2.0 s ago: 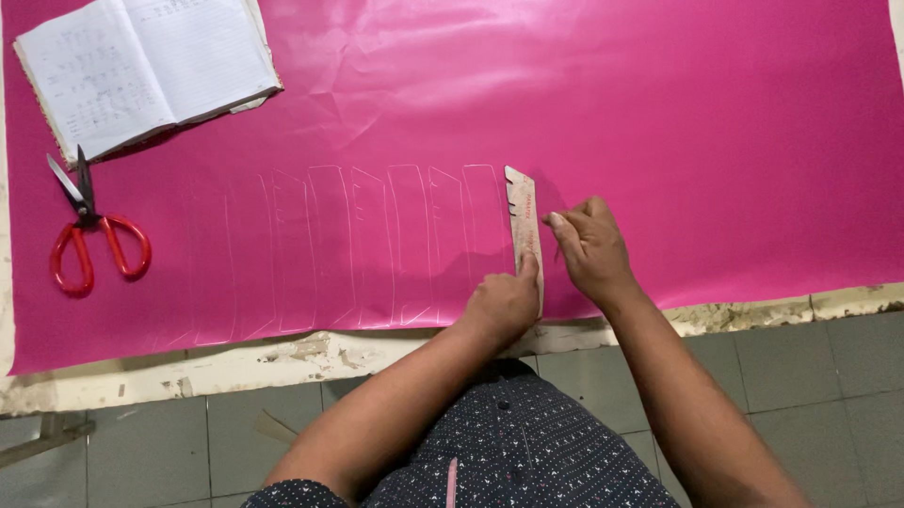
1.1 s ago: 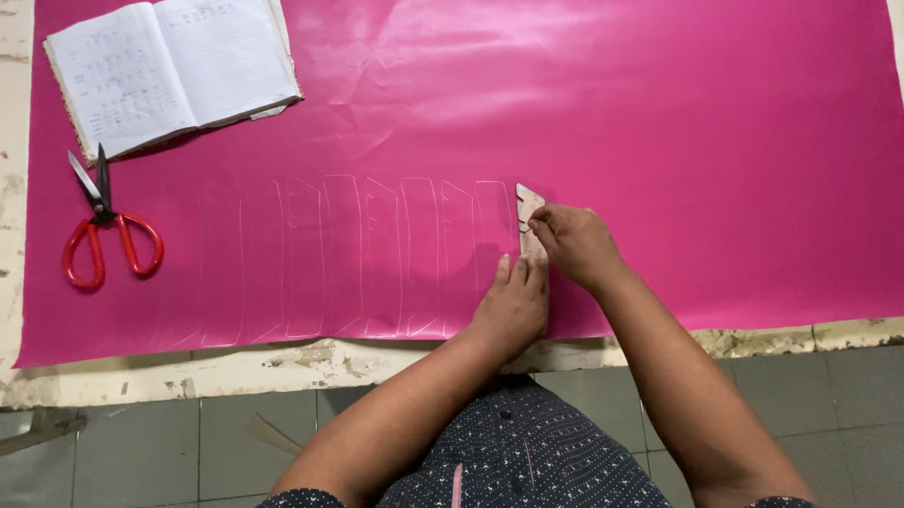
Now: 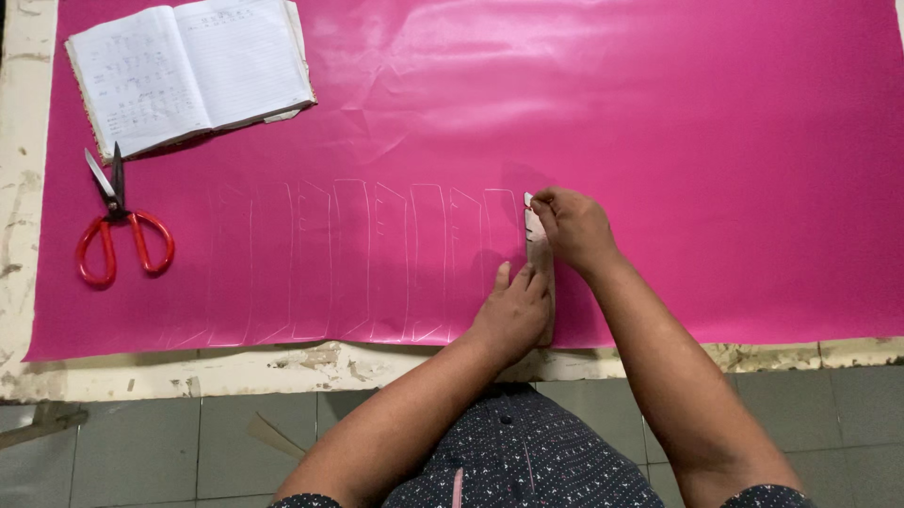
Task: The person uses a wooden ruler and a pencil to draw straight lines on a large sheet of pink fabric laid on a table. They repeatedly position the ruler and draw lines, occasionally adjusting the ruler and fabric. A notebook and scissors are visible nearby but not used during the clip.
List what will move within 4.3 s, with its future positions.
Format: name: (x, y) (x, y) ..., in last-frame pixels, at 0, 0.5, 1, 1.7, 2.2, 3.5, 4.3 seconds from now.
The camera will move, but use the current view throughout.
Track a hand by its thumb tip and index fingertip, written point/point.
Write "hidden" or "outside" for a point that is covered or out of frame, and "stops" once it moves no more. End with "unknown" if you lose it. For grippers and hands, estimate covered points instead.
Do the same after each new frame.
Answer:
notched wooden ruler template: (540, 262) (541, 265) (541, 265) (541, 266) (540, 268) (542, 251) (568, 265)
thin pencil: (542, 207) (544, 202) (555, 201) (569, 323) (556, 350) (563, 307) (593, 297)
left hand: (539, 312)/(541, 288) (537, 312)/(541, 288) (536, 310)/(542, 289) (526, 307)/(539, 287) (531, 318)/(540, 277) (537, 294)/(524, 282) (556, 316)/(552, 253)
right hand: (533, 202)/(537, 200) (532, 195)/(536, 193) (544, 187)/(548, 188) (568, 325)/(571, 320) (561, 358)/(563, 351) (575, 299)/(554, 306) (575, 301)/(582, 286)

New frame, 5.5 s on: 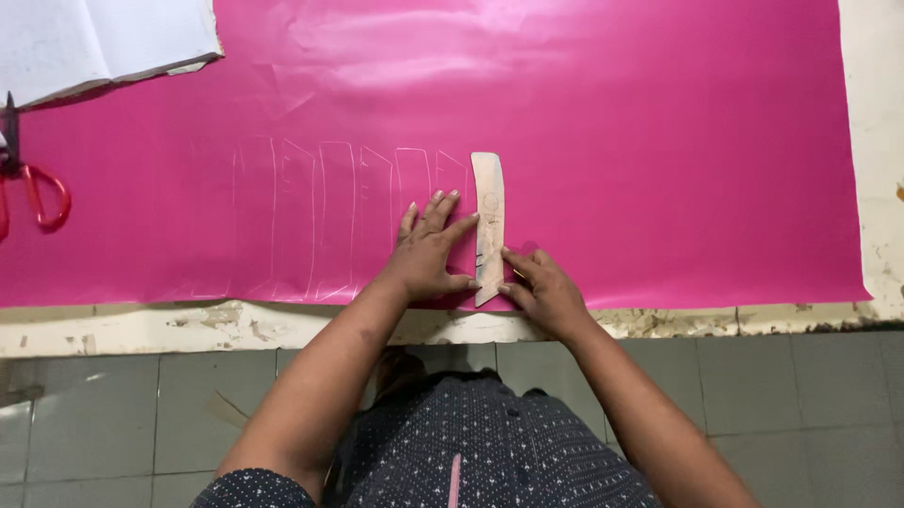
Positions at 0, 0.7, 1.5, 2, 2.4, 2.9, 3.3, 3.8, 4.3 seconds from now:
thin pencil: (520, 274) (519, 275) (520, 276) (519, 265) (490, 230) (483, 227) (486, 152) (498, 149) (524, 206)
left hand: (473, 289)/(474, 216) (476, 290)/(476, 215) (478, 289)/(478, 221) (482, 279)/(493, 258) (496, 295)/(487, 252) (495, 296)/(489, 251) (495, 283)/(496, 259) (496, 281)/(496, 260) (487, 276)/(493, 265)
right hand: (503, 293)/(503, 254) (505, 292)/(505, 253) (503, 291)/(505, 252) (508, 272)/(511, 251) (477, 228)/(484, 227) (470, 230)/(478, 228) (476, 151)/(482, 151) (486, 143)/(492, 143) (517, 201)/(521, 203)

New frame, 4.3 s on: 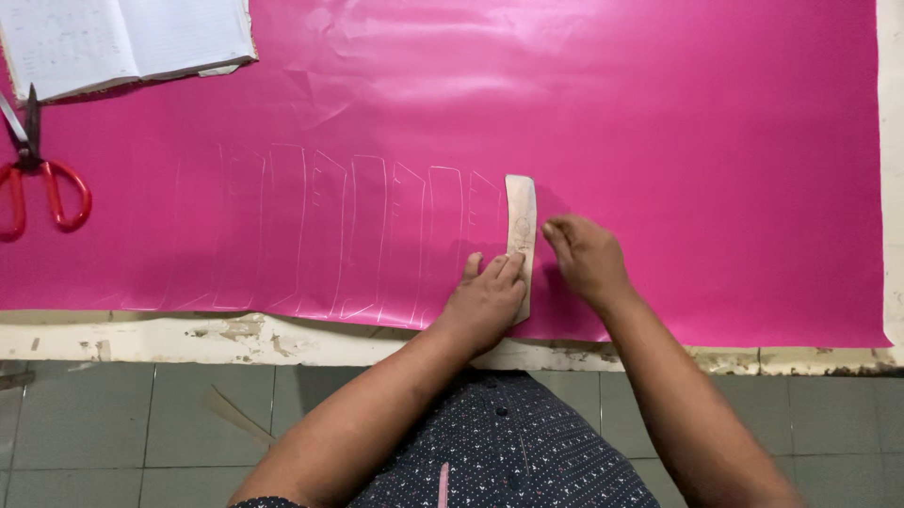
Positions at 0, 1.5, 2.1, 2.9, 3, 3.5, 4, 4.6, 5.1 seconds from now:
notched wooden ruler template: (521, 248) (521, 250) (522, 250) (517, 249) (517, 249) (554, 274) (552, 257) stops
thin pencil: (552, 231) (526, 313) (525, 288) (541, 293) (542, 293) (559, 295) (576, 298) stops
left hand: (510, 300)/(516, 288) (503, 271)/(518, 268) (509, 264)/(515, 270) (512, 287)/(500, 269) (518, 279)/(494, 261) (521, 252)/(535, 232) (532, 309)/(537, 250) stops
right hand: (546, 227)/(549, 228) (523, 318)/(526, 310) (517, 291)/(521, 285) (548, 288)/(534, 291) (551, 289)/(535, 287) (578, 302)/(565, 303) (554, 301)/(563, 288) (553, 307)/(564, 276) (554, 305)/(565, 274)

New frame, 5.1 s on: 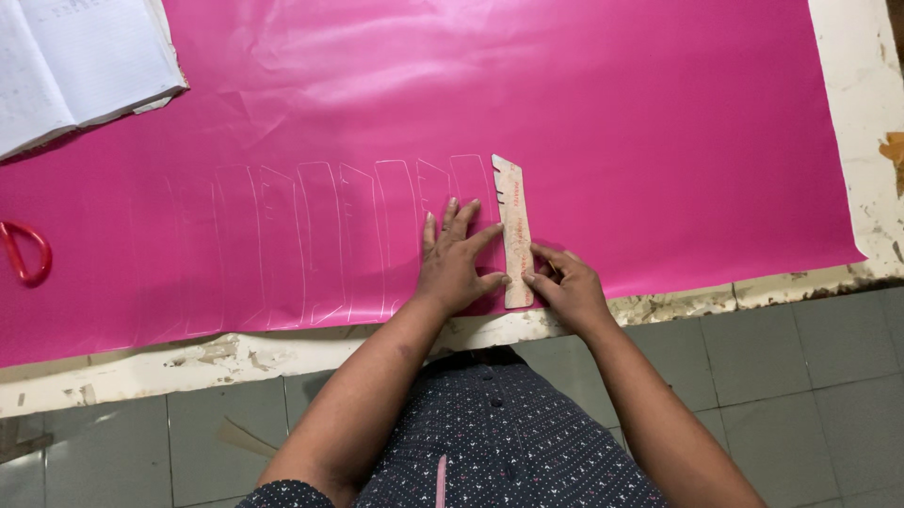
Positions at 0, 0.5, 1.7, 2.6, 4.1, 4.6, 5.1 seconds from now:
thin pencil: (548, 268) (543, 271) (522, 193) (510, 172) (548, 193) (547, 310) (523, 313)
left hand: (506, 285)/(499, 226) (504, 278)/(506, 231) (525, 279)/(524, 254) (520, 277)/(521, 260) (512, 277)/(520, 259) (512, 278)/(519, 242) (506, 269)/(521, 249)
right hand: (527, 278)/(534, 246) (527, 279)/(533, 250) (508, 193)/(514, 194) (499, 165)/(505, 161) (538, 190)/(540, 191) (547, 314)/(550, 309) (520, 320)/(521, 316)

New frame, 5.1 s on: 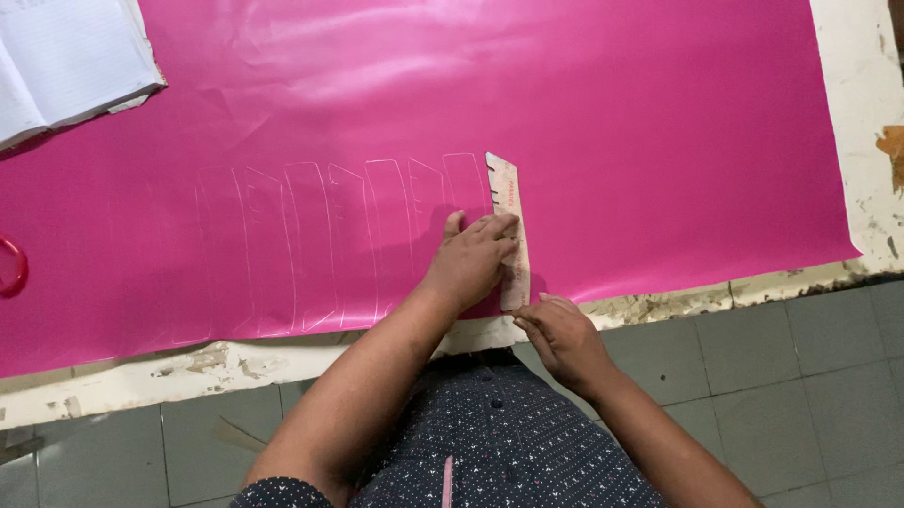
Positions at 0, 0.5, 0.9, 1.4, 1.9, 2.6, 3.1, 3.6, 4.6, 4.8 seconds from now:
notched wooden ruler template: (511, 231) (516, 232) (522, 225) (545, 224) (546, 216) (554, 223) (550, 228) (541, 234) (507, 231) (507, 231)
thin pencil: (520, 315) (548, 277) (561, 256) (575, 235) (579, 230) (584, 222) (585, 231) (577, 238) (460, 262) (406, 261)
left hand: (501, 268)/(517, 248) (516, 253)/(525, 245) (463, 265)/(483, 235) (145, 306)/(126, 295) (22, 372)/outside (76, 333)/(21, 334) (181, 297)/(155, 283) (260, 289)/(246, 264) (342, 295)/(339, 259) (331, 300)/(338, 257)
right hand: (516, 322)/(517, 318) (547, 270)/(546, 276) (524, 259)/(559, 221) (531, 252)/(568, 217) (512, 240)/(561, 209) (526, 247)/(579, 210) (545, 259)/(589, 222) (536, 266)/(581, 229) (455, 264)/(455, 262) (405, 267)/(398, 265)

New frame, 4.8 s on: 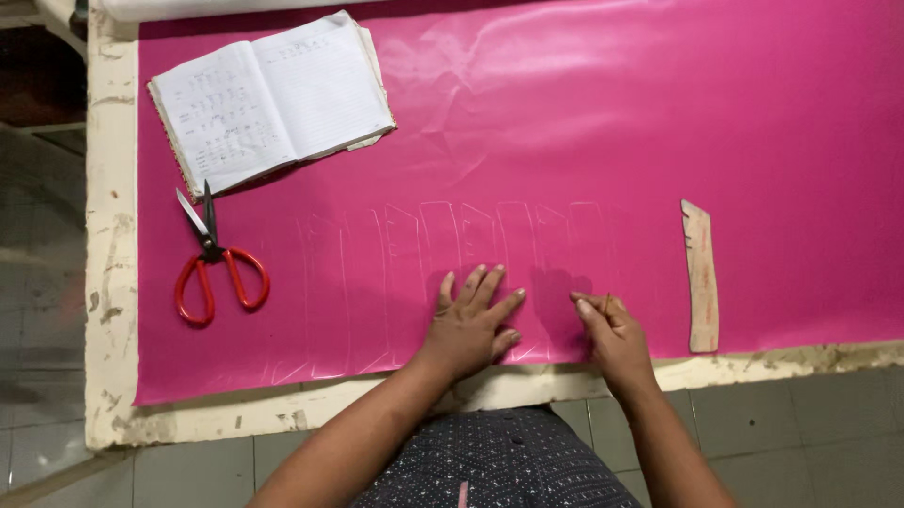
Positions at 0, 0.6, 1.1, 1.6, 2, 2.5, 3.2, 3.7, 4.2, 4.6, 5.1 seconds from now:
thin pencil: (586, 298) (553, 230) (550, 214) (547, 355) (526, 357) (490, 229) (492, 266) (459, 351) (425, 227) (415, 207) (391, 357)
left hand: (516, 331)/(517, 289) (360, 319)/(343, 278) (355, 321)/(339, 281) (368, 324)/(345, 273) (309, 341)/(300, 306) (226, 350)/(198, 321) (229, 351)/(202, 318) (229, 347)/(204, 315) (233, 347)/(206, 315) stops
right hand: (590, 304)/(572, 300) (535, 229)/(531, 222) (529, 215)/(531, 213) (513, 353)/(516, 350) (508, 360)/(509, 357) (469, 230)/(472, 226) (464, 275)/(468, 276) (444, 356)/(445, 352) (400, 229)/(404, 225) (394, 206)/(397, 205) (372, 364)/(373, 361)

